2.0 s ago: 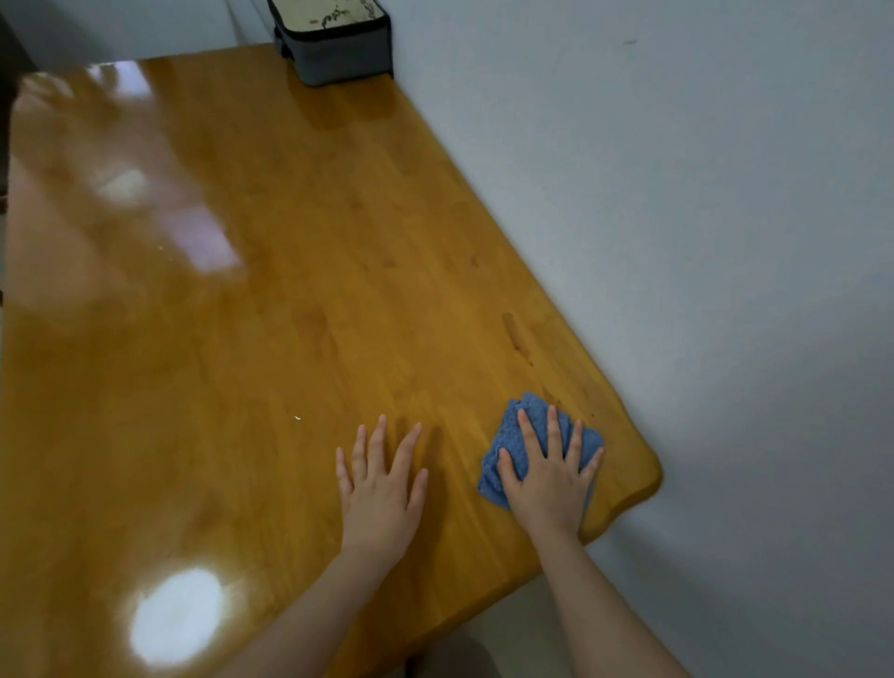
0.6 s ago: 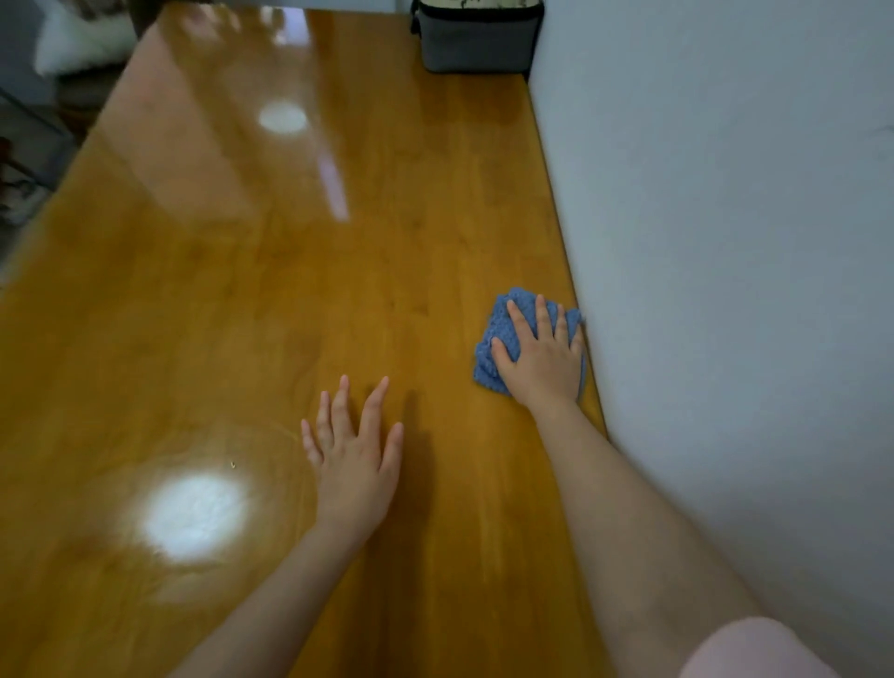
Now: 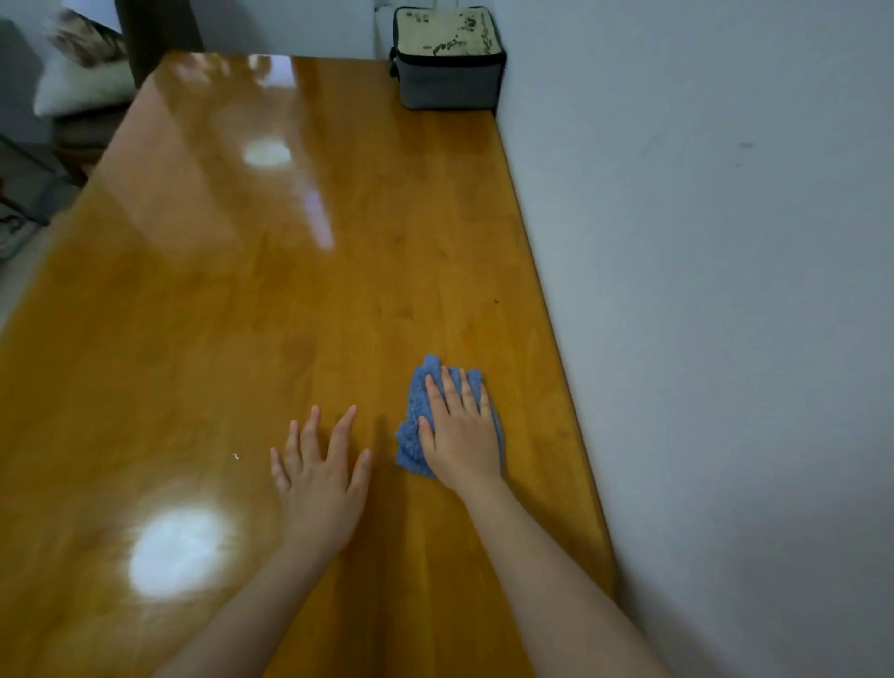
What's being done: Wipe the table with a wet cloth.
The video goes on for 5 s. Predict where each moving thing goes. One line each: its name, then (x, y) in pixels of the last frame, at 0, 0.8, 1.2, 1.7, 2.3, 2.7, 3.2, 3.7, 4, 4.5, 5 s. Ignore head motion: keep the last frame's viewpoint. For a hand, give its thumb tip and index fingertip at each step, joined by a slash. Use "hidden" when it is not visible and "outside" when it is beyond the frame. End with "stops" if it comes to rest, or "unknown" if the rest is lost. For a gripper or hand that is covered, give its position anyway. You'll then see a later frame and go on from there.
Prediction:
blue cloth: (447, 418) (512, 606) (534, 542) (523, 404) (491, 309) (383, 343) (265, 437) (181, 486) (139, 478) (35, 477) (15, 423)
left hand: (363, 448)/(349, 405) (348, 498)/(340, 444) (337, 493)/(329, 442) (370, 431)/(359, 388) (370, 416)/(361, 375) (293, 444)/(284, 406) (111, 491)/(128, 448) outside outside outside outside
right hand: (424, 414)/(435, 377) (483, 594)/(510, 548) (505, 526)/(535, 492) (497, 392)/(525, 362) (477, 301)/(479, 271) (365, 336)/(353, 307) (240, 431)/(252, 391) (149, 478)/(191, 436) (109, 469)/(158, 428) (9, 461)/(79, 431) outside/(49, 379)

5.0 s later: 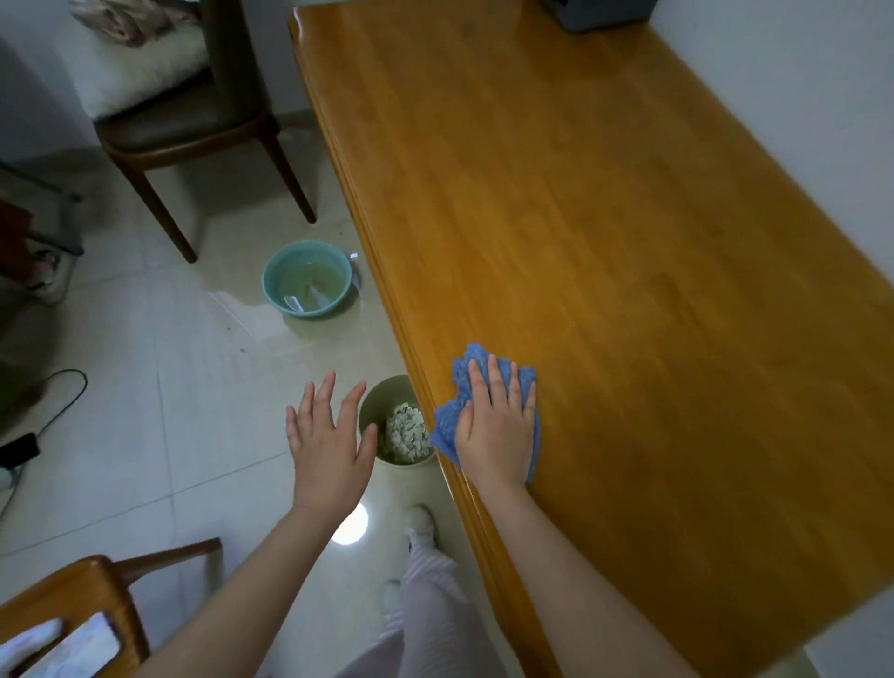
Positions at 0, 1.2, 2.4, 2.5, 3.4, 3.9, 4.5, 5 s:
blue cloth: (486, 408) (384, 329) (264, 217) (266, 222) (311, 279) (315, 286) (320, 285) (304, 286)
left hand: (368, 421)/(358, 388) (251, 307)/(259, 268) (214, 221)/(214, 188) (227, 225)/(227, 198) (300, 277)/(302, 269) (299, 286)/(298, 274) (314, 294)/(312, 279) (301, 270)/(316, 280)
right hand: (473, 402)/(479, 365) (377, 321)/(377, 302) (283, 205)/(285, 197) (285, 210)/(288, 203) (316, 271)/(341, 268) (325, 287)/(328, 274) (313, 296)/(318, 278) (300, 272)/(301, 278)

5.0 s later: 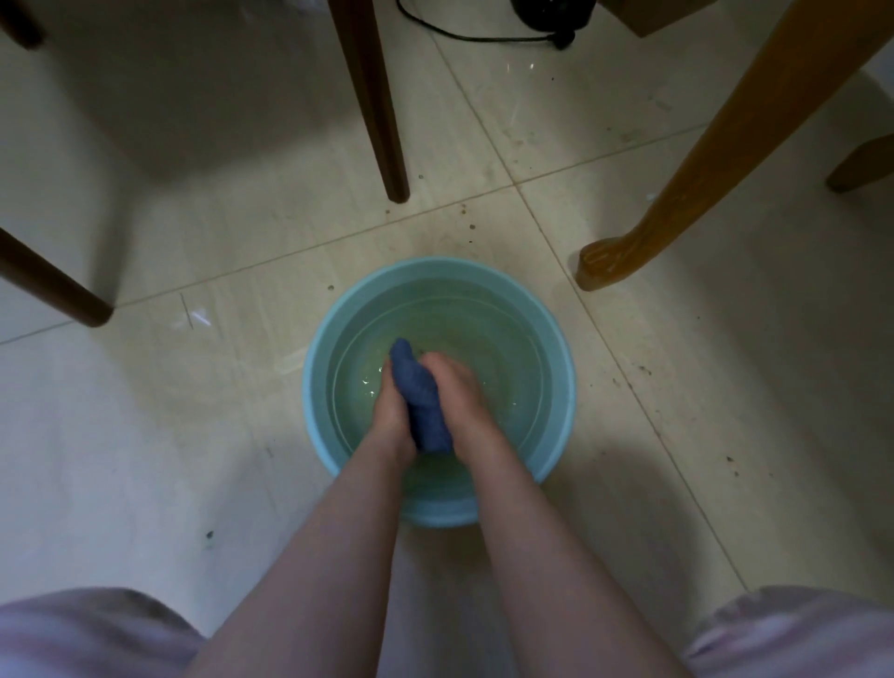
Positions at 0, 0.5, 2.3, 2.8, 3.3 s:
blue cloth: (422, 398) (445, 426) (432, 380) (399, 372) (445, 383)
left hand: (404, 348)/(443, 369) (448, 359)/(466, 375) (426, 398)/(398, 370) unknown
right hand: (412, 365)/(417, 385) (450, 354)/(465, 372) (441, 390)/(467, 365) (377, 366)/(389, 383) (470, 330)/(470, 349)

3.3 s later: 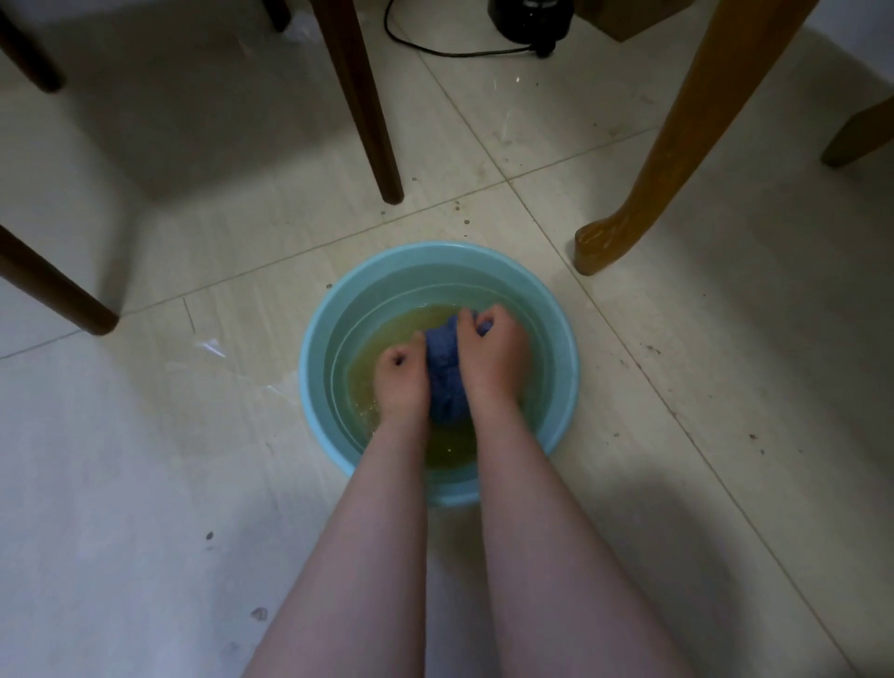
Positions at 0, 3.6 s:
blue cloth: (446, 366) (436, 343)
left hand: (414, 340)/(420, 365) (439, 268)/(448, 316)

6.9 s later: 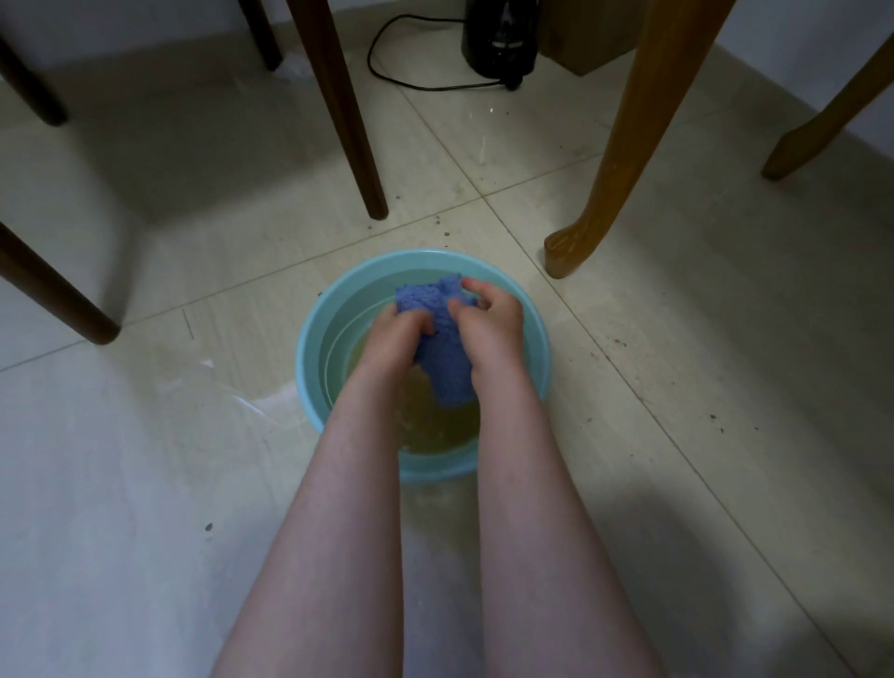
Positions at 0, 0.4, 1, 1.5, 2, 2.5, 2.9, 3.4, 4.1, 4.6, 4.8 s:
blue cloth: (440, 335) (458, 323) (439, 314) (420, 258) outside hidden hidden hidden hidden hidden hidden
left hand: (440, 324)/(437, 317) (458, 300)/(450, 293) (468, 277)/(462, 285) (349, 209)/(346, 212) outside unknown
right hand: (448, 296)/(458, 277) (526, 286)/(535, 267) (462, 262)/(425, 276) (491, 259)/(458, 256) outside unknown

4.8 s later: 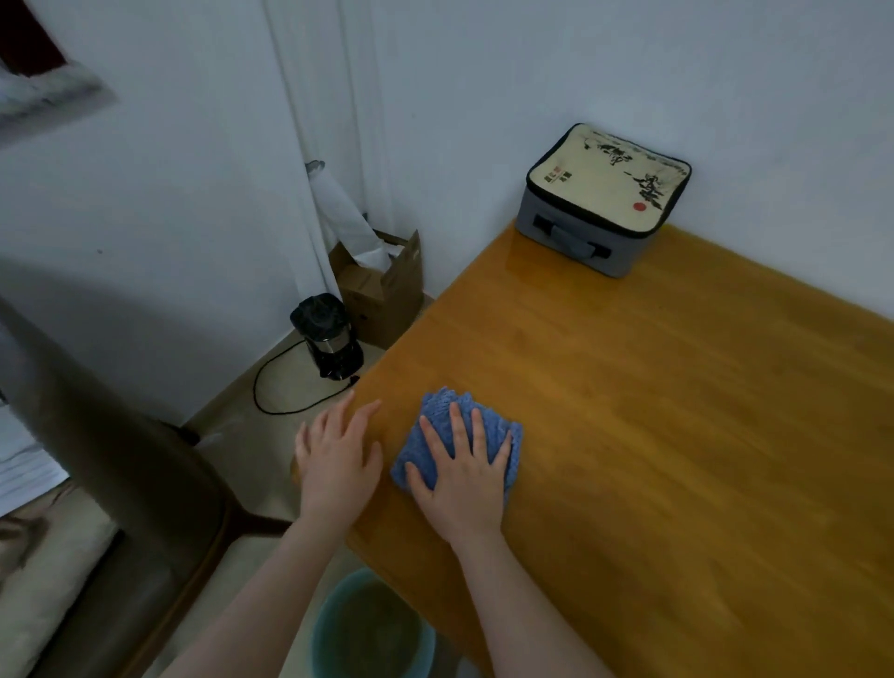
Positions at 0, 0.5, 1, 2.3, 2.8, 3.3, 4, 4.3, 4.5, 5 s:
blue cloth: (457, 449) (517, 336) (517, 267) (366, 434) (414, 505) (495, 466) (569, 324) (574, 293) (581, 295) (616, 332)
left hand: (374, 440)/(373, 401) (437, 354)/(423, 313) (466, 315)/(460, 284) (288, 452)/(283, 424) (345, 467)/(340, 434) (423, 440)/(418, 406) (500, 340)/(497, 312) (523, 321)/(520, 296) (528, 324)/(525, 297) (521, 351)/(515, 319)
right hand: (408, 464)/(427, 427) (477, 337)/(493, 308) (488, 268)/(500, 246) (314, 442)/(337, 400) (353, 523)/(379, 472) (444, 465)/(471, 424) (533, 320)/(549, 293) (540, 292)/(554, 266) (548, 294)/(561, 268) (579, 328)/(594, 302)

